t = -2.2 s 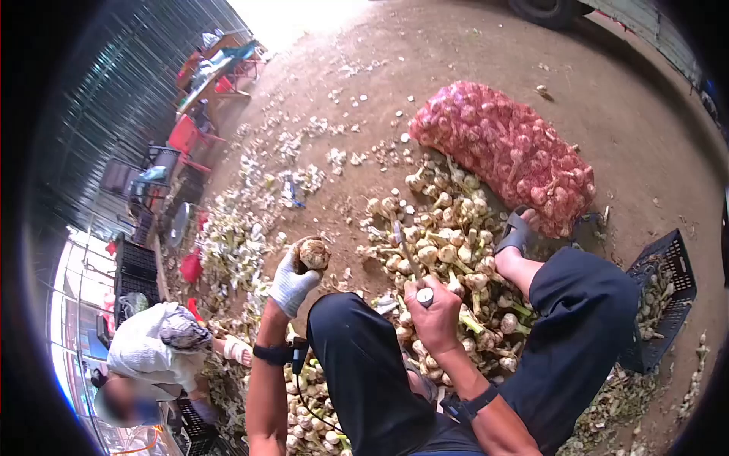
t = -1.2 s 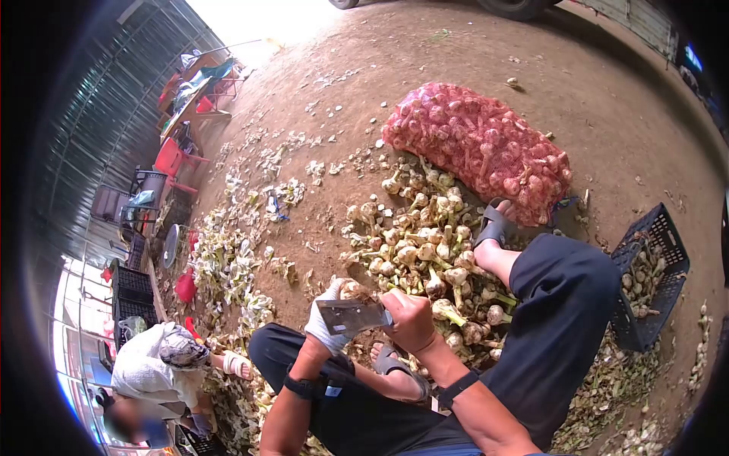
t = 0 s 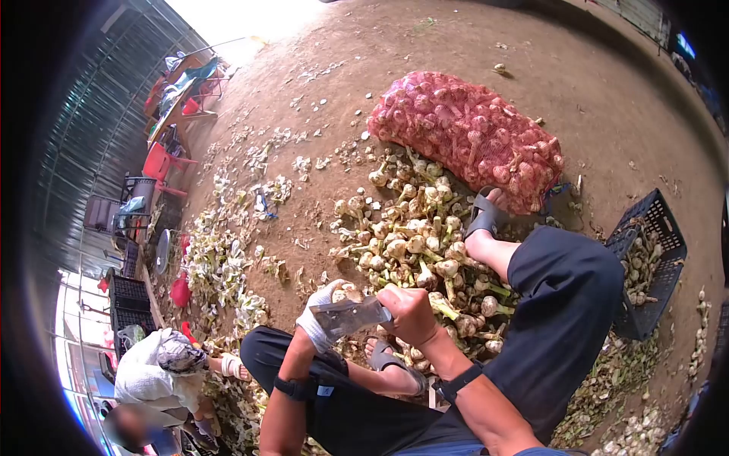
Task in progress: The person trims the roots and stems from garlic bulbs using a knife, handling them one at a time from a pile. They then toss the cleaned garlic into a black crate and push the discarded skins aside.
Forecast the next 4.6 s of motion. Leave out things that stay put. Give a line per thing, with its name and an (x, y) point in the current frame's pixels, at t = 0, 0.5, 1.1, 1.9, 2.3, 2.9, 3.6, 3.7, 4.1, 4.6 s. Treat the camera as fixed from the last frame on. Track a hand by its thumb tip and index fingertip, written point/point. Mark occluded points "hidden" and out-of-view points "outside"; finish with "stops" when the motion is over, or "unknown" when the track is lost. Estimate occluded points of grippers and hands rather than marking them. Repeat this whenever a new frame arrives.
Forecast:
broad steel knife: (355, 316) (378, 268) (369, 273) (411, 270) (411, 269) (396, 261) (381, 244) (379, 248) (322, 316) (335, 319)
garlic bulb: (346, 296) (340, 294) (314, 299) (247, 351) hidden hidden hidden hidden hidden hidden
garlic bulb: hidden hidden hidden hidden hidden (311, 265) (335, 297) (337, 296) (319, 289) (326, 293)
left hand: (360, 321)/(356, 291) (361, 302)/(353, 276) (330, 292)/(324, 289) (256, 350)/(252, 344) (336, 265)/(332, 244) (313, 263)/(309, 261) (349, 318)/(346, 278) (353, 324)/(342, 279) (342, 319)/(327, 277) (346, 320)/(333, 283)
right hand: (377, 309)/(383, 304) (367, 295)/(364, 305) (361, 299)/(370, 305) (396, 288)/(395, 299) (398, 283)/(395, 293) (380, 279)/(381, 292) (359, 290)/(360, 295) (361, 287)/(362, 299) (346, 327)/(359, 311) (362, 309)/(366, 304)

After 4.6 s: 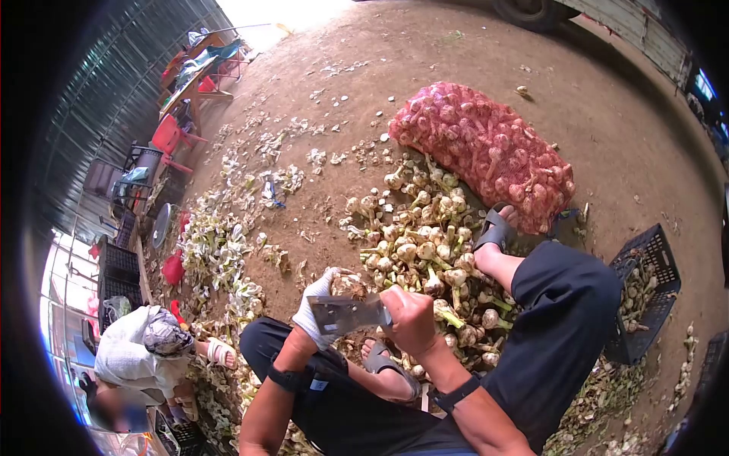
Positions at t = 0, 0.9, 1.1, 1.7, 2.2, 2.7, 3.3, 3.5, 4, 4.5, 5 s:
broad steel knife: (353, 315) (358, 319) (359, 309) (401, 257) (441, 243) (409, 278) (442, 263) (439, 264) (431, 261) (371, 268) (358, 319)
garlic bulb: (349, 287) (356, 284) (354, 281) (363, 276) (344, 289) (320, 282) hidden hidden hidden hidden hidden
garlic bulb: hidden hidden hidden hidden hidden hidden hidden hidden (372, 303) (294, 246) (358, 286)
left hand: (366, 316)/(356, 278) (371, 305)/(358, 268) (366, 297)/(358, 266) (381, 289)/(370, 255) (367, 292)/(357, 272) (328, 279)/(332, 267) (277, 363)/(270, 351) (364, 328)/(368, 303) (375, 312)/(373, 293) (308, 263)/(304, 234) (362, 310)/(360, 274)
right hand: (381, 307)/(387, 302) (383, 315)/(392, 308) (385, 308)/(396, 304) (393, 280)/(375, 293) (414, 278)/(409, 288) (400, 303)/(405, 313) (424, 277)/(422, 290) (421, 278)/(421, 288) (412, 277)/(410, 291) (373, 292)/(391, 290) (382, 318)/(396, 309)

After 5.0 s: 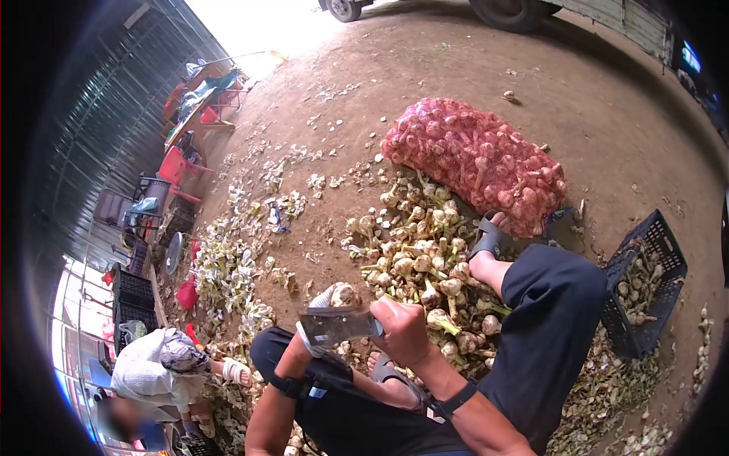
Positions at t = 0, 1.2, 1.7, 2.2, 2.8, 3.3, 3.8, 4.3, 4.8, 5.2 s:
broad steel knife: (344, 326) (402, 257) (393, 298) (424, 272) (413, 278) (416, 275) (386, 263) (324, 333) (338, 325) (430, 266)
garlic bulb: (345, 298) (333, 300) (303, 292) (254, 400) hidden hidden hidden hidden hidden hidden
garlic bulb: hidden hidden hidden hidden hidden (313, 302) (259, 286) (322, 307) (333, 305) (334, 311)
left hand: (350, 319)/(347, 287) (348, 299)/(342, 287) (313, 285)/(313, 280) (262, 400)/(255, 395) (386, 320)/(382, 318) (322, 297)/(323, 303) (268, 307)/(272, 267) (342, 333)/(327, 294) (347, 325)/(333, 292) (355, 323)/(342, 293)
right hand: (366, 325)/(377, 316) (379, 287)/(381, 299) (385, 315)/(392, 323) (408, 291)/(408, 302) (399, 299)/(402, 308) (399, 296)/(402, 304) (371, 292)/(375, 302) (350, 342)/(357, 325) (361, 321)/(368, 317) (415, 284)/(416, 293)

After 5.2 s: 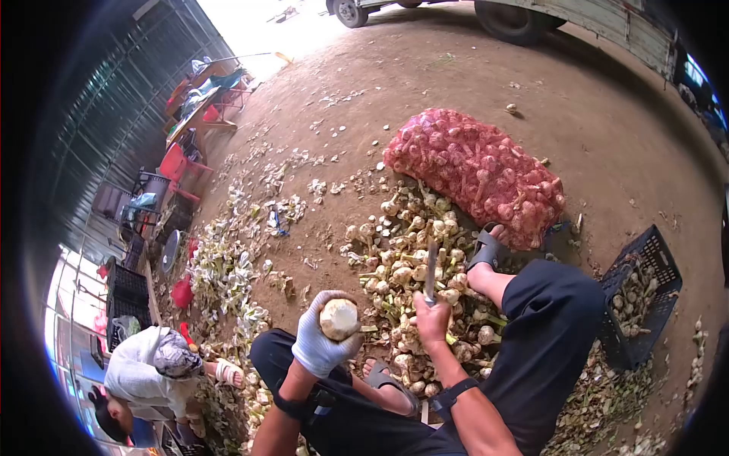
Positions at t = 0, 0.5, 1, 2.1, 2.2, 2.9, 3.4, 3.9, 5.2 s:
broad steel knife: (431, 276) (396, 272) (375, 324) (421, 284) (417, 286) (422, 279) (374, 279) (339, 336) (375, 284)
garlic bulb: (338, 318) (325, 320) (310, 315) hidden hidden hidden hidden hidden hidden
garlic bulb: hidden hidden hidden hidden hidden (368, 270) (302, 262) (341, 304) (325, 303)
left hand: (358, 330)/(347, 301) (341, 324)/(329, 300) (328, 315)/(325, 304) (373, 284)/(365, 283) (374, 281)/(369, 282) (370, 268)/(367, 264) (315, 281)/(308, 252) (356, 326)/(339, 286) (331, 314)/(328, 278)
right hand: (416, 294)/(416, 302) (375, 301)/(374, 314) (363, 337)/(374, 340) (404, 298)/(401, 307) (401, 300)/(397, 309) (403, 294)/(401, 304) (372, 296)/(382, 301) (365, 342)/(376, 328) (365, 310)/(357, 322)

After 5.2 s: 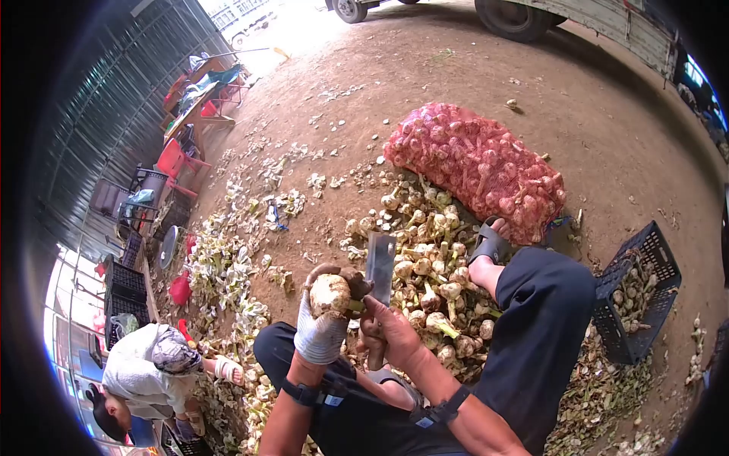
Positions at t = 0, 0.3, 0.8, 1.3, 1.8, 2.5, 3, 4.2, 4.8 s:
broad steel knife: (379, 276) (408, 259) (406, 288) (457, 262) (445, 267) (431, 260) (339, 326) (373, 288) hidden
garlic bulb: (330, 295) (322, 291) (311, 291) (237, 393) hidden hidden hidden hidden hidden
garlic bulb: hidden hidden hidden hidden hidden (321, 264) (340, 300) (355, 327) (281, 337)
left hand: (336, 307)/(333, 270) (343, 302)/(325, 273) (323, 293)/(324, 284) (245, 397)/(231, 386) (378, 305)/(378, 283) (335, 269)/(328, 262) (358, 327)/(346, 292) (371, 343)/(370, 311) (288, 345)/(278, 303)
right hand: (370, 302)/(361, 315) (383, 289)/(381, 300) (399, 309)/(402, 320) (435, 279)/(431, 288) (426, 282)/(423, 290) (413, 280)/(411, 288) (365, 334)/(374, 321) (407, 308)/(416, 301) (627, 281)/(627, 288)

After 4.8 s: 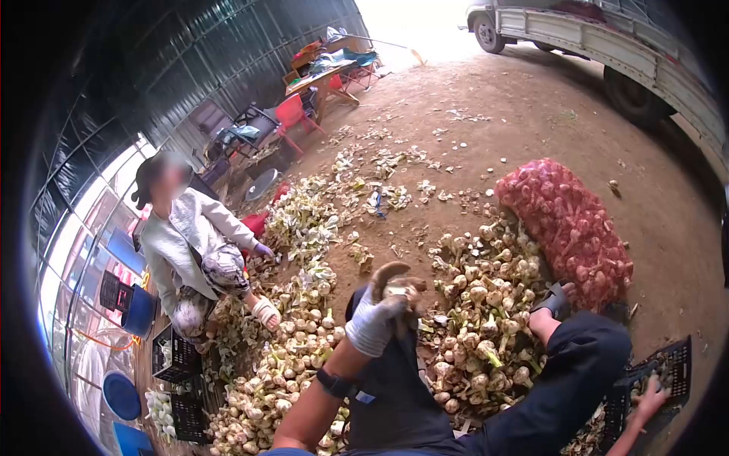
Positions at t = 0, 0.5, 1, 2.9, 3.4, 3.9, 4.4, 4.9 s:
broad steel knife: hidden hidden hidden hidden (663, 365) (530, 301) (516, 305) (511, 302)
garlic bulb: (399, 293) (442, 309) (426, 312) (265, 333) (367, 317) (464, 337) (474, 336) (472, 335)
left hand: (405, 301)/(407, 266) (440, 284)/(441, 293) (430, 294)/(439, 298) (259, 335)/(278, 326) (388, 344)/(381, 299) (467, 356)/(468, 316) (467, 347)/(469, 321) (470, 349)/(471, 322)
right hand: (649, 377)/(646, 383) (629, 409)/(636, 417) (630, 411)/(640, 406) (633, 378)/(632, 390) (648, 367)/(637, 376) (479, 346)/(493, 336) (489, 335)/(491, 340) (493, 328)/(490, 339)

